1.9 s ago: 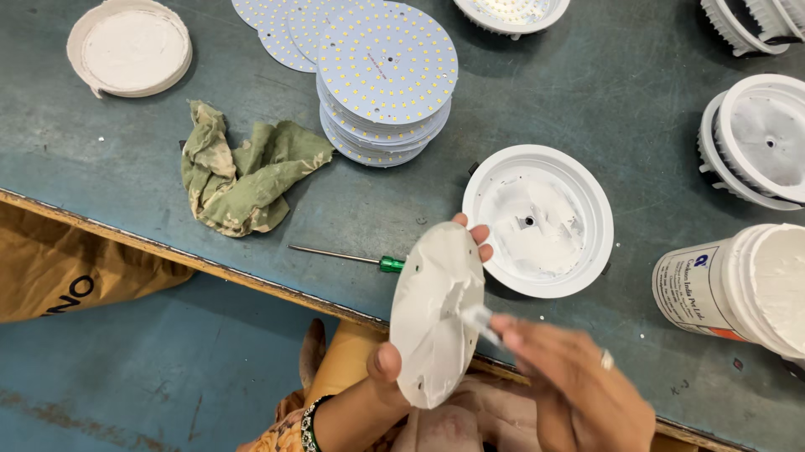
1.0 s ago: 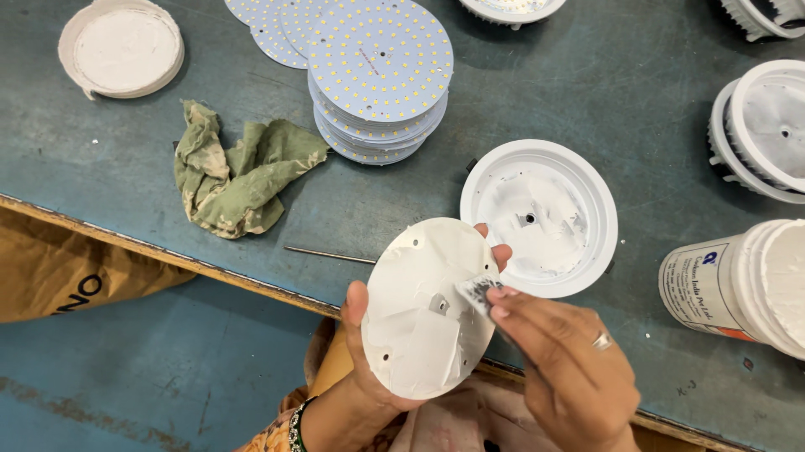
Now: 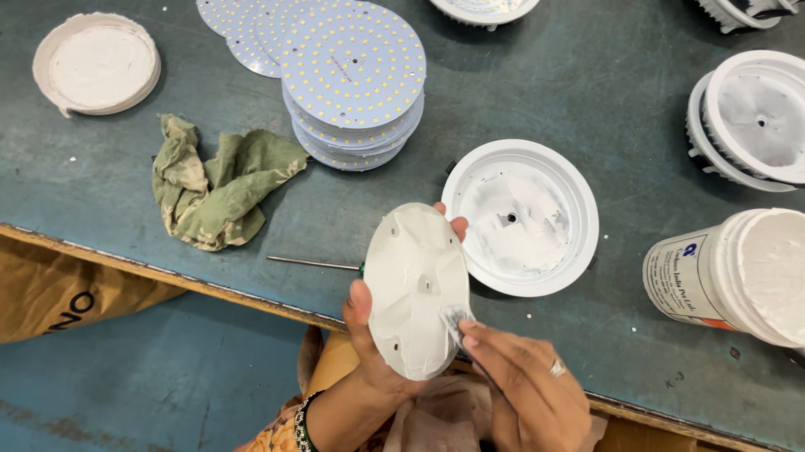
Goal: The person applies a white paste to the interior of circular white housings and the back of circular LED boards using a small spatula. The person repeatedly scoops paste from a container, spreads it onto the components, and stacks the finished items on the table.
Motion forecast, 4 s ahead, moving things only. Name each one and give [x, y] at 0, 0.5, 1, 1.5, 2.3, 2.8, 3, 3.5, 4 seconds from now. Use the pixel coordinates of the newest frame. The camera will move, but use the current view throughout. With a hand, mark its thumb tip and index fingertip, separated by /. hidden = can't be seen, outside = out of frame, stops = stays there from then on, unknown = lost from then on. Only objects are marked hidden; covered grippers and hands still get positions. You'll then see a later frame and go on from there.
round LED board: [416, 291] [423, 291] [434, 288] [420, 278] [445, 309] [425, 305] [441, 307] [441, 293] [435, 285]
small metal spatula: [463, 329] [487, 301] [492, 309] [461, 363] [461, 291] [481, 326] [494, 276] [492, 323] [476, 321]
left hand: [346, 284]/[431, 212] [349, 282]/[449, 211] [364, 284]/[444, 207] [350, 281]/[426, 196] [400, 335]/[465, 224] [359, 328]/[449, 211] [370, 317]/[475, 226] [363, 281]/[470, 221] [370, 291]/[447, 205]
right hand: [484, 351]/[475, 336] [516, 320]/[507, 299] [523, 335]/[513, 312] [467, 394]/[459, 366] [485, 324]/[485, 299] [503, 359]/[501, 335] [531, 311]/[525, 285] [530, 350]/[510, 329] [520, 349]/[492, 314]

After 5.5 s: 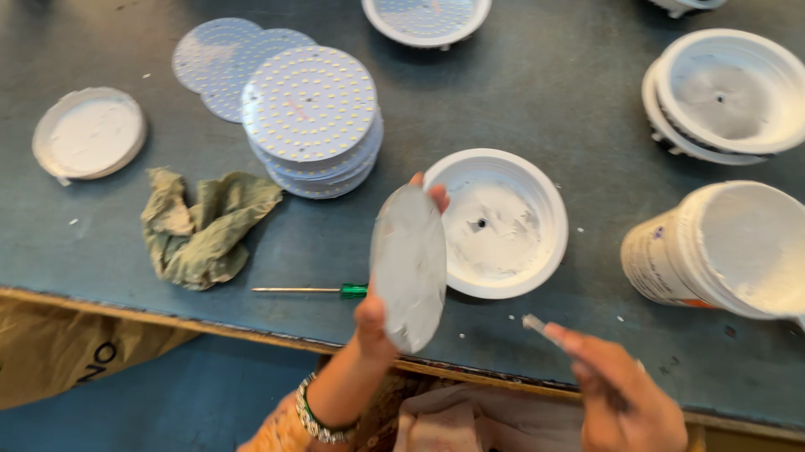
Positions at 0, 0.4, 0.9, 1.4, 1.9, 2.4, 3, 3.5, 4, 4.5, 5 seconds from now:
round LED board: [409, 269] [512, 219] [496, 217] [495, 222] [487, 219] [487, 219] [505, 134] outside outside stops
round white housing: [493, 223] [493, 223] [493, 223] [493, 223] [493, 223] [493, 223] [505, 130] outside outside stops
small metal spatula: [551, 334] [603, 322] [601, 324] [594, 326] [590, 324] [598, 324] [621, 323] [600, 325] [609, 328] [592, 350] [620, 307]
stack of white housings: [686, 6] [686, 6] [686, 6] [686, 6] [686, 6] [686, 6] [686, 6] [686, 6] [686, 6] outside [604, 16]
left hand: [367, 302]/[414, 175] [530, 283]/[527, 153] [475, 218]/[474, 205] [467, 212]/[465, 213] [477, 204]/[466, 196] [297, 232]/[273, 220] [468, 197]/[483, 183] [433, 21]/[432, 12] [657, 143]/[673, 132] [603, 20]/[610, 5] [598, 107]/[590, 70]
right hand: [574, 359]/[564, 327] [628, 341]/[617, 323] [621, 339]/[615, 322] [616, 339]/[610, 318] [612, 338]/[603, 318] [620, 335]/[613, 317] [644, 329]/[631, 316] [629, 332]/[619, 313] [637, 334]/[621, 317] [606, 331]/[592, 318] [649, 312]/[636, 293]

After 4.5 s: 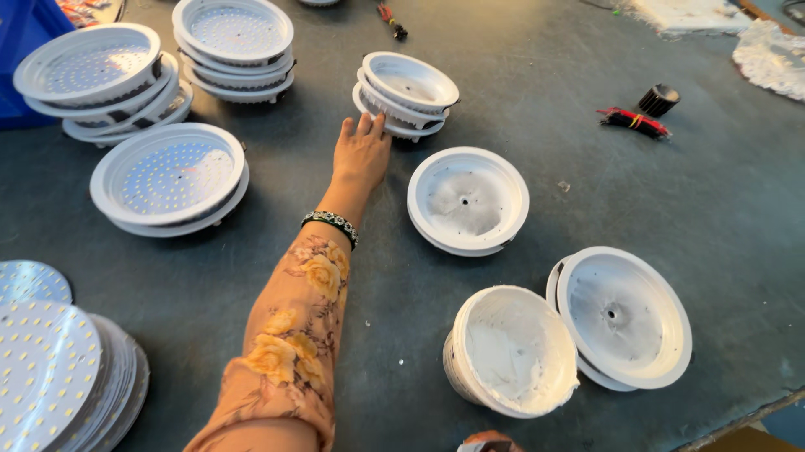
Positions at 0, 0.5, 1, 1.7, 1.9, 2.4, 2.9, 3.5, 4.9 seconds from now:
small metal spatula: [483, 447] [482, 404] outside [524, 324] [527, 334] [532, 345] [541, 354] [462, 366] [280, 435]
round white housing: [410, 82] [374, 121] [308, 238] [321, 438] [325, 425] [325, 425] [325, 425] [325, 425] outside
stack of white housings: [400, 113] [374, 155] [325, 259] [314, 248] stops
left hand: [383, 150]/[385, 137] [398, 228]/[381, 197] [323, 293]/[329, 276] outside outside outside/[479, 441] outside/[474, 442] outside [281, 411]/[287, 410]
right hand: [488, 420]/[474, 410] [505, 402]/[490, 385] outside [515, 336]/[511, 322] [517, 342]/[505, 334] [527, 353]/[511, 343] [543, 360]/[524, 345] [485, 362]/[462, 340] outside/[271, 451]

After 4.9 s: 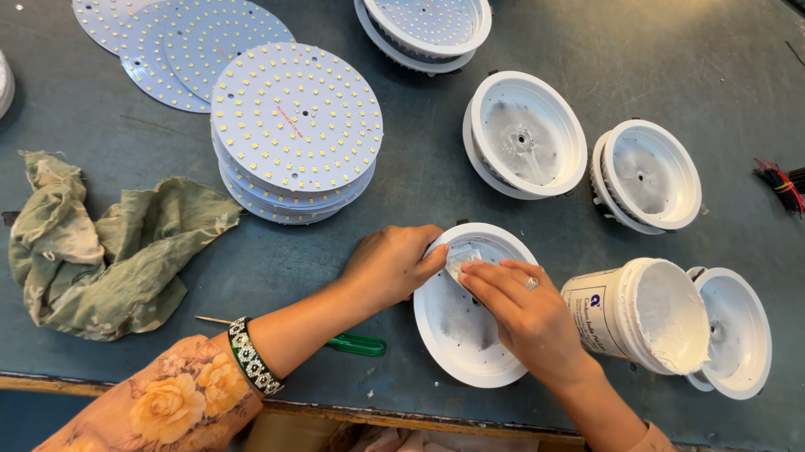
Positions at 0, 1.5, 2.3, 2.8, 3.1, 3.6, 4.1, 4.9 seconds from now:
small metal spatula: [467, 262] [488, 269] [481, 354] [480, 264] [494, 313] [468, 267] [446, 280] [494, 343]
right hand: [487, 294]/[463, 271] [521, 289]/[495, 271] [509, 392]/[486, 351] [511, 281]/[487, 263] [533, 336]/[502, 311] [491, 276]/[485, 259] [463, 303]/[450, 285] [536, 370]/[500, 353]

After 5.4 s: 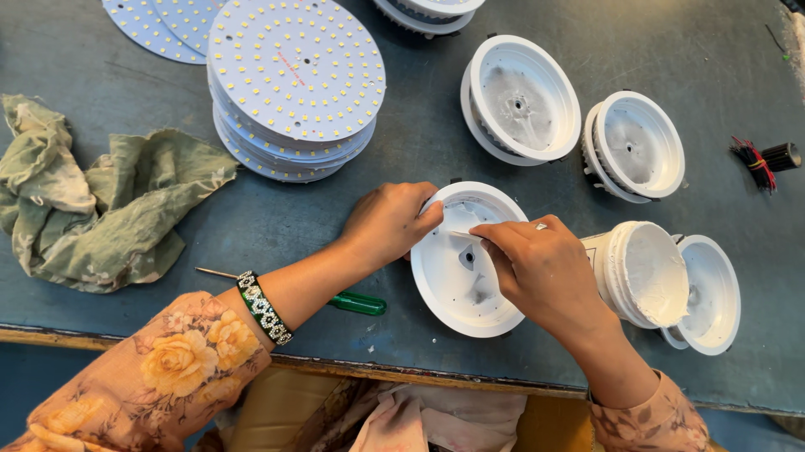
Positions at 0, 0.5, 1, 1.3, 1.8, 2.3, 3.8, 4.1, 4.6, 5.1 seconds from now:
small metal spatula: [465, 236] [455, 244] [453, 283] [481, 271] [480, 299] [506, 265] [694, 323] [688, 269] [648, 266] [674, 278]
round LED board: [297, 67] [297, 67] [297, 67] [297, 67] [297, 67] [297, 67] [285, 46] [268, 44] [408, 132] [451, 243]
left hand: [440, 204]/[429, 216] [437, 202]/[428, 214] [437, 203]/[428, 213] [440, 203]/[425, 217] [437, 202]/[426, 214] [448, 219]/[434, 195] [308, 118]/outside [288, 112]/outside [392, 218]/[436, 86] [449, 315]/[440, 180]
right hand: [483, 247]/[475, 233] [472, 252]/[465, 241] [482, 300]/[463, 284] [507, 289]/[490, 268] [516, 317]/[492, 296] [521, 282]/[513, 262] [711, 338]/[711, 313] [694, 282]/[686, 259] [654, 270]/[642, 257] [655, 305]/[652, 278]

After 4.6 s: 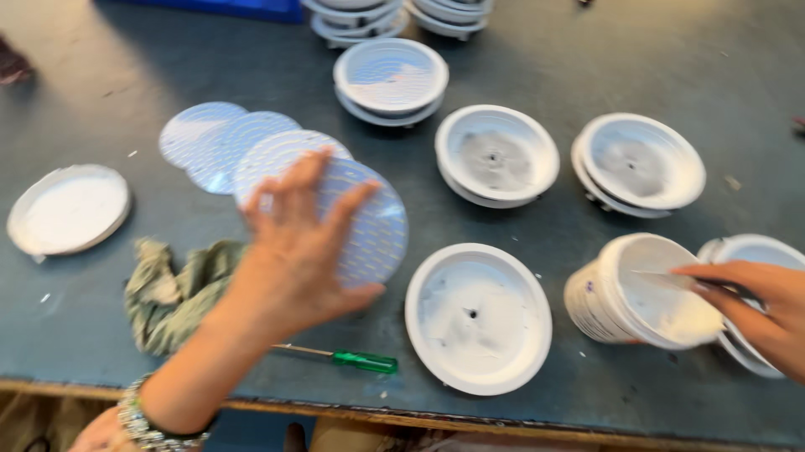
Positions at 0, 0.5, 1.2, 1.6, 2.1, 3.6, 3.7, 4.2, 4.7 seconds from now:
small metal spatula: [689, 281] [712, 292] [481, 379] [479, 376] [468, 376] [486, 377] stops
round LED board: [342, 226] [387, 304] [352, 346] [338, 349] [266, 412] outside outside outside outside
green-handled screwdriver: [330, 355] [330, 355] [330, 355] [330, 355] [330, 355] [429, 436] [426, 435] [461, 365] [447, 431]
left hand: [363, 290]/[357, 186] [403, 370]/[376, 255] [262, 335]/[372, 288] [248, 343]/[361, 291] [156, 430]/[297, 339] [264, 449]/[355, 377] [265, 449]/[356, 377] outside/[352, 386] outside/[348, 380]
right hand: [693, 286]/[678, 272] [698, 328]/[682, 297] [506, 409]/[474, 377] [506, 408]/[473, 372] [466, 408]/[455, 378] outside/[465, 434] outside/[464, 434] [520, 424]/[505, 394] [505, 447]/[492, 425]

